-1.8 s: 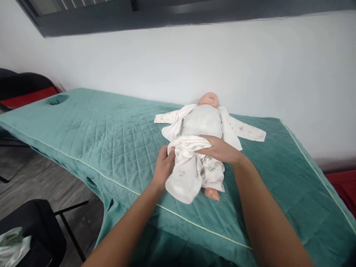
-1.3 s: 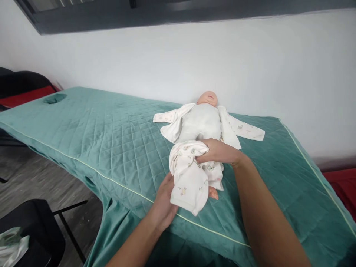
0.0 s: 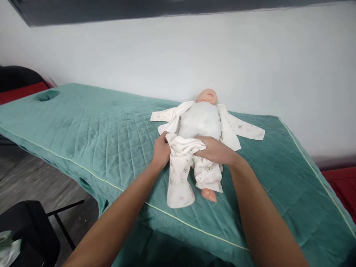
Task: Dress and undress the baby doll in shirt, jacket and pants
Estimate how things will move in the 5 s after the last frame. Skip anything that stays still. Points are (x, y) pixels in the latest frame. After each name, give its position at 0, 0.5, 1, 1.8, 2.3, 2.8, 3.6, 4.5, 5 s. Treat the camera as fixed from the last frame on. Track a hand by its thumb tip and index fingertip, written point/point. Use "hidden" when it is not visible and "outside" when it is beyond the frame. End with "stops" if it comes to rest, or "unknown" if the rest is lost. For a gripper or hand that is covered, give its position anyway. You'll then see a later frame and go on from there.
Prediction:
white patterned baby pants: (190, 165) (189, 167) (190, 164) (191, 160) (193, 160) (189, 159) (192, 159) (195, 154) (194, 154)
left hand: (174, 141)/(173, 143) (167, 147)/(165, 146) (176, 157)/(173, 164) (168, 138)/(168, 143) (177, 113)/(176, 114) (170, 114)/(167, 119) (192, 138)/(186, 140) (184, 120)/(178, 124) (186, 123)/(181, 125)
right hand: (192, 151)/(189, 149) (186, 159)/(188, 156) (192, 149)/(190, 152) (189, 145)/(189, 141) (193, 145)/(193, 142) (191, 149)/(192, 147) (195, 134)/(196, 139) (218, 124)/(220, 129) (218, 123)/(221, 122)

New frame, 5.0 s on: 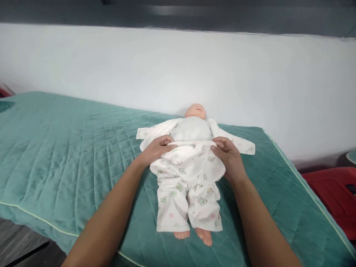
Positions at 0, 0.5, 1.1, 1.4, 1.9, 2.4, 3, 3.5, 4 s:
left hand: (177, 145)/(172, 146) (178, 139)/(175, 143) (174, 140)/(170, 144) (173, 145)/(172, 147) (171, 148)/(174, 144) (173, 145)/(173, 146) (178, 149)/(184, 143) (177, 147)/(181, 140) (175, 152)/(180, 143)
right hand: (213, 145)/(214, 141) (206, 146)/(204, 144) (217, 148)/(218, 141) (215, 156)/(213, 146) (210, 153)/(211, 146) (213, 151)/(214, 149) (208, 154)/(211, 148) (210, 151)/(208, 142) (213, 149)/(210, 147)

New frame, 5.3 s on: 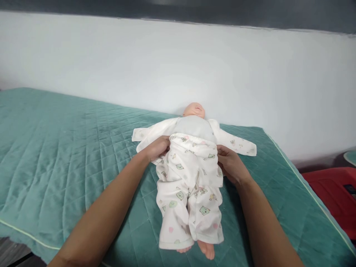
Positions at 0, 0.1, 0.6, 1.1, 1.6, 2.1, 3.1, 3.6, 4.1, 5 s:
right hand: (209, 154)/(209, 150) (208, 154)/(210, 150) (205, 156)/(206, 150) (206, 156)/(203, 148) (207, 152)/(204, 145) (217, 146)/(218, 142) (200, 138)/(208, 144) (208, 130)/(211, 134) (210, 143)/(211, 140) (209, 145)/(205, 139)

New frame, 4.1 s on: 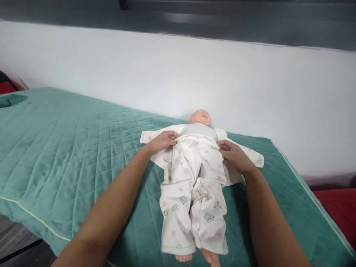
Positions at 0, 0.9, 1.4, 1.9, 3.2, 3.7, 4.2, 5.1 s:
white patterned baby pants: (195, 189) (195, 189) (192, 189) (192, 190) (192, 193) (192, 193) (190, 192) (192, 197)
right hand: (216, 151)/(217, 148) (214, 153)/(211, 146) (216, 157)/(213, 149) (215, 157)/(217, 154) (210, 155)/(206, 148) (210, 151)/(207, 143) (219, 150)/(216, 148) (212, 148)/(214, 148)

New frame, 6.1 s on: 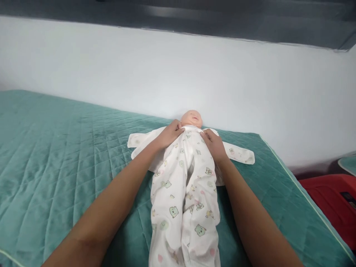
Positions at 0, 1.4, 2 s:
white patterned baby pants: (185, 191) (185, 183) (184, 177)
right hand: (201, 133)/(203, 140) (203, 132)/(196, 129) (211, 151)/(207, 144)

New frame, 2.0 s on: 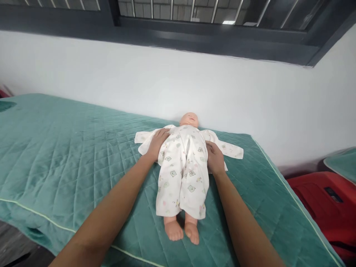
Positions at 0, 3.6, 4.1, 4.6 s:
right hand: (206, 146)/(203, 141) (198, 146)/(195, 144) (199, 145)/(198, 143) (208, 135)/(197, 133)

